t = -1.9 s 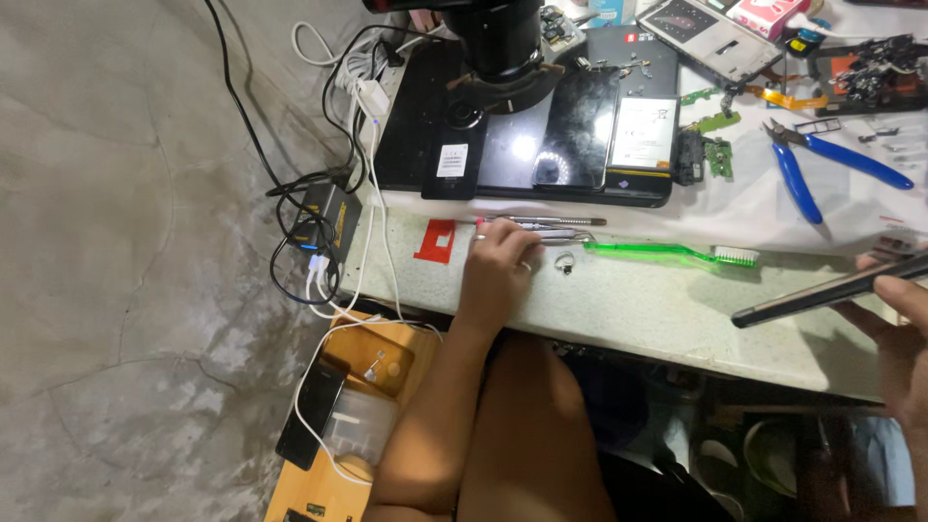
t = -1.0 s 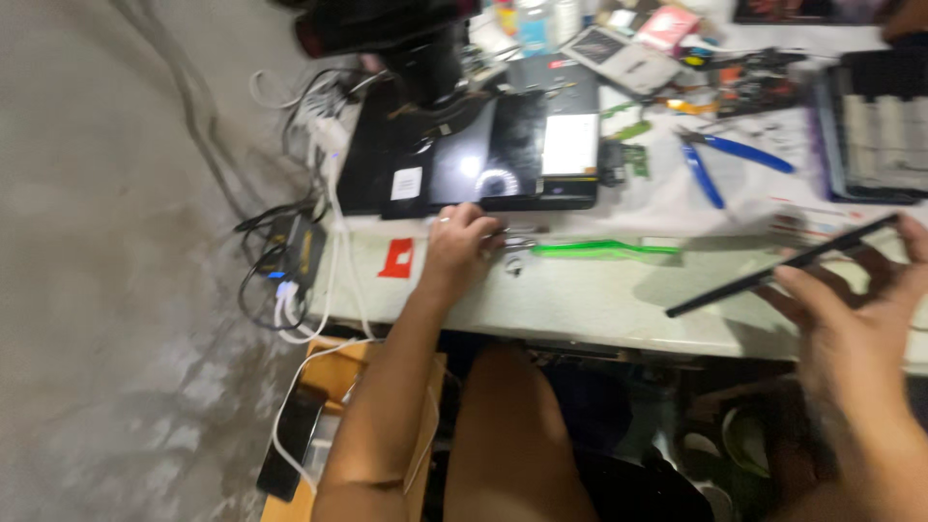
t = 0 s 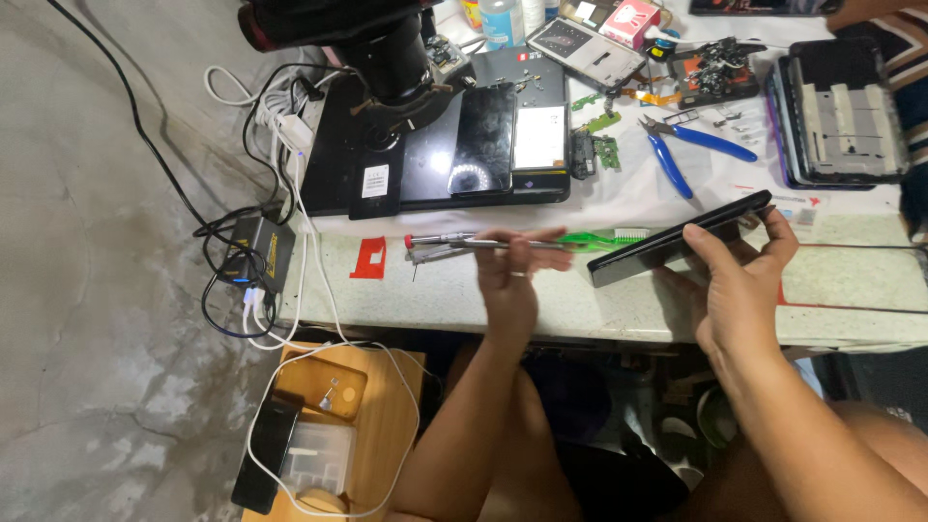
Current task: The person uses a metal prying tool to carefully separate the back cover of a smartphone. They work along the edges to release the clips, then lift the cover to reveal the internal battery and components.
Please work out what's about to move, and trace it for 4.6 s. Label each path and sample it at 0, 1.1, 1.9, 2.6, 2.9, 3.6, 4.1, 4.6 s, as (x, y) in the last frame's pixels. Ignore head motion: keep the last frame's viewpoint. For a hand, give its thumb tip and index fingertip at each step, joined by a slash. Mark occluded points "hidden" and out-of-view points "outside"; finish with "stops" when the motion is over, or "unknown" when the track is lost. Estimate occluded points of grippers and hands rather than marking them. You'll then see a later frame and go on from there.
black smartphone with exposed battery: (679, 239) (688, 232) (688, 231) (683, 231) (685, 229) (694, 226) stops
metal prying tool: (508, 245) (571, 336) (575, 336) (581, 320) (583, 316) (588, 316) (600, 331) (610, 336)
left hand: (520, 237)/(522, 230) (605, 298)/(601, 302) (605, 300)/(601, 302) (604, 298)/(603, 295) (610, 293)/(611, 287) (625, 293)/(623, 284) (638, 296)/(631, 292) (638, 298)/(638, 295)
right hand: (691, 235)/(759, 209) (692, 240)/(768, 206) (687, 241)/(768, 205) (680, 242)/(766, 205) (678, 243)/(766, 203) (681, 244)/(770, 190) stops

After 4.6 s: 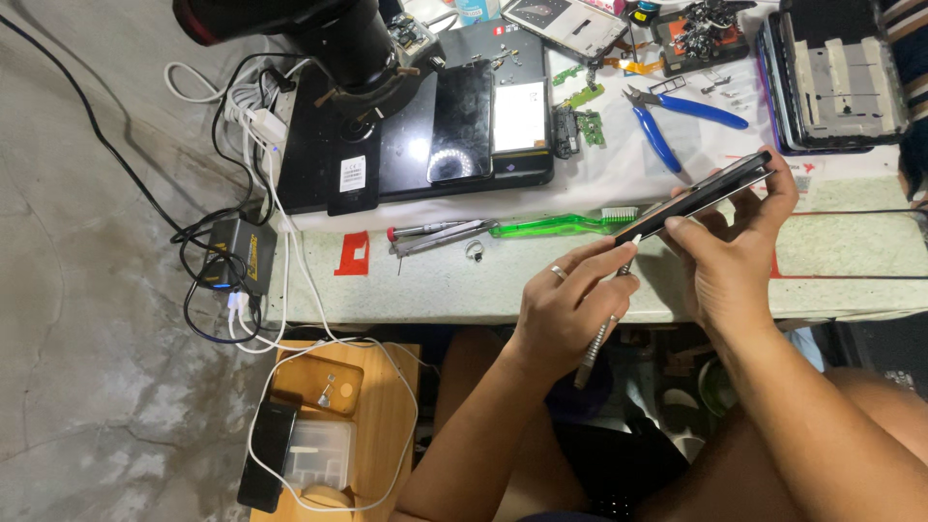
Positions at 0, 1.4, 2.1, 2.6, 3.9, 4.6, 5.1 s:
black smartphone with exposed battery: (690, 200) (686, 201) (667, 190) (662, 183) (662, 192) (651, 197) (642, 202)
metal prying tool: (602, 326) (599, 325) (585, 313) (567, 298) (581, 312) (630, 279) (640, 276)
left hand: (629, 284)/(628, 282) (617, 280)/(624, 260) (603, 273)/(599, 247) (589, 257)/(590, 240) (599, 268)/(601, 247) (663, 236)/(662, 216) (674, 231)/(672, 216)
right hand: (673, 228)/(760, 161) (647, 232)/(755, 166) (653, 203)/(748, 147) (639, 212)/(746, 148) (695, 182)/(750, 146) (716, 181)/(738, 164) (708, 186)/(738, 166)

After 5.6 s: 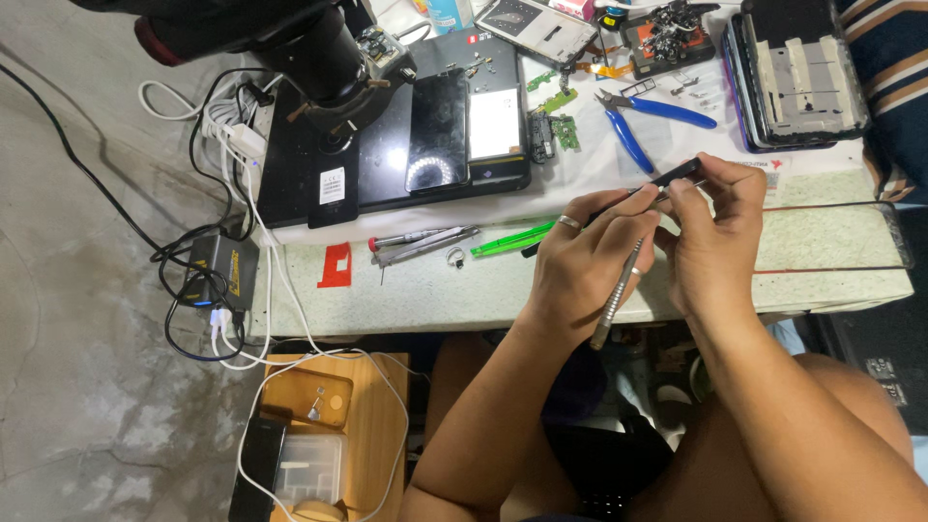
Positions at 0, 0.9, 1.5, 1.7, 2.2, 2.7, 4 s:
black smartphone with exposed battery: (615, 204) (613, 211) (615, 209) (615, 208) (616, 207) (621, 204) (645, 203)
metal prying tool: (622, 281) (633, 294) (625, 299) (625, 298) (613, 296) (502, 433) (463, 486)
left hand: (652, 230)/(648, 215) (661, 243)/(655, 226) (649, 241)/(643, 227) (648, 242)/(641, 229) (639, 244)/(632, 234) (528, 387)/(518, 381) (469, 479)/(452, 452)
right hand: (678, 186)/(707, 162) (674, 195)/(699, 170) (663, 196)/(698, 157) (661, 195)/(699, 158) (658, 199)/(695, 155) (672, 174)/(684, 119) (697, 133)/(665, 105)

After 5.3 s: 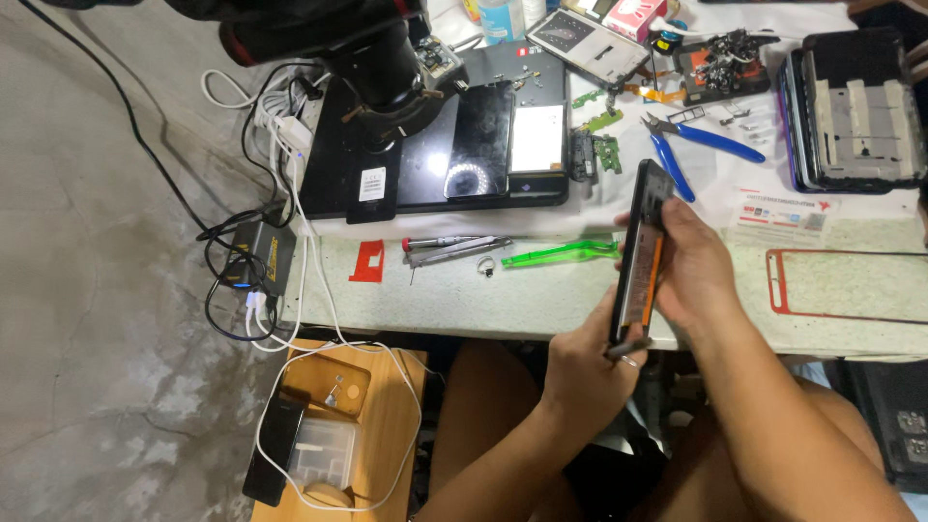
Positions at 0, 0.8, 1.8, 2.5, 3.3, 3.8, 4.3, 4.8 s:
black smartphone with exposed battery: (641, 258) (521, 276) (478, 243) (491, 236) (543, 181) (518, 172) stops
metal prying tool: (621, 349) (495, 361) (422, 304) (431, 294) (445, 228) (432, 237) (449, 237) (452, 234)
left hand: (639, 331)/(622, 280) (518, 335)/(504, 286) (437, 286)/(440, 245) (449, 299)/(454, 239) (487, 215)/(482, 212) (468, 204)/(460, 211) (478, 211)/(462, 206) (479, 207)/(464, 196)
right hand: (676, 199)/(647, 189) (537, 237)/(542, 208) (505, 228)/(538, 199) (525, 213)/(535, 197) (604, 166)/(585, 200) (573, 195)/(576, 206) (583, 199)/(576, 209) (578, 194)/(566, 213)

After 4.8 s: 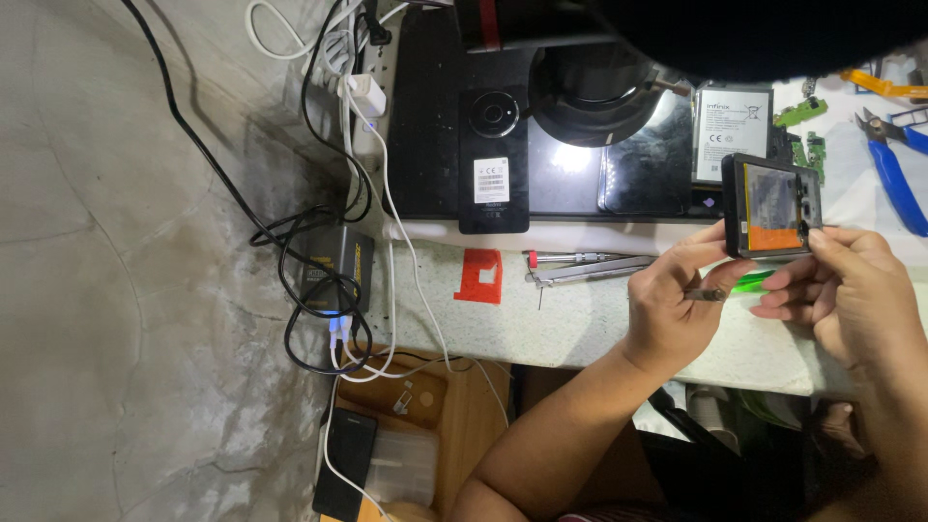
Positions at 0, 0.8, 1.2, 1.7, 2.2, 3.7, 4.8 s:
black smartphone with exposed battery: (771, 207) (799, 292) (823, 297) (839, 320) (811, 302) (826, 329) (917, 362)
metal prying tool: (696, 294) (742, 373) (827, 391) (850, 399) (747, 313) (670, 323) (717, 304)
left hand: (747, 266)/(727, 249) (771, 387)/(765, 316) (852, 374)/(812, 318) (877, 391)/(808, 358) (782, 324)/(755, 324) (727, 335)/(751, 315) (771, 333)/(774, 297)
right hand: (821, 232)/(785, 248) (856, 238)/(846, 227) (842, 244)/(808, 233) (824, 256)/(792, 253) (779, 289)/(769, 229) (890, 389)/(774, 298) outside/(801, 315)

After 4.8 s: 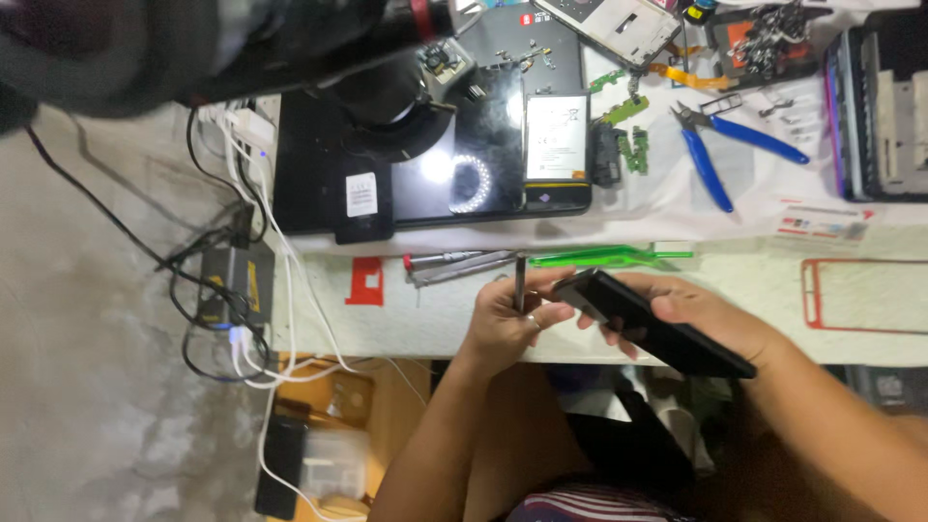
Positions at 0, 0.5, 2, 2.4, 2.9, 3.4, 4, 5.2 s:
black smartphone with exposed battery: (651, 325) (641, 258) (674, 329) (709, 311) (707, 344) (705, 347) (704, 360) (705, 374)
metal prying tool: (519, 289) (493, 282) (528, 320) (499, 342) (569, 462) outside outside outside
left hand: (564, 311)/(564, 279) (542, 284)/(542, 279) (575, 337)/(565, 329) (501, 328)/(548, 328) (635, 429)/(628, 420) (692, 465)/(681, 480) (688, 467)/(680, 487) (695, 482)/(682, 507)
right hand: (662, 305)/(588, 293) (755, 286)/(720, 238) (617, 352)/(662, 313) (650, 328)/(786, 281) (645, 355)/(792, 334) (639, 365)/(785, 341) (638, 359)/(786, 364) (635, 372)/(784, 382)

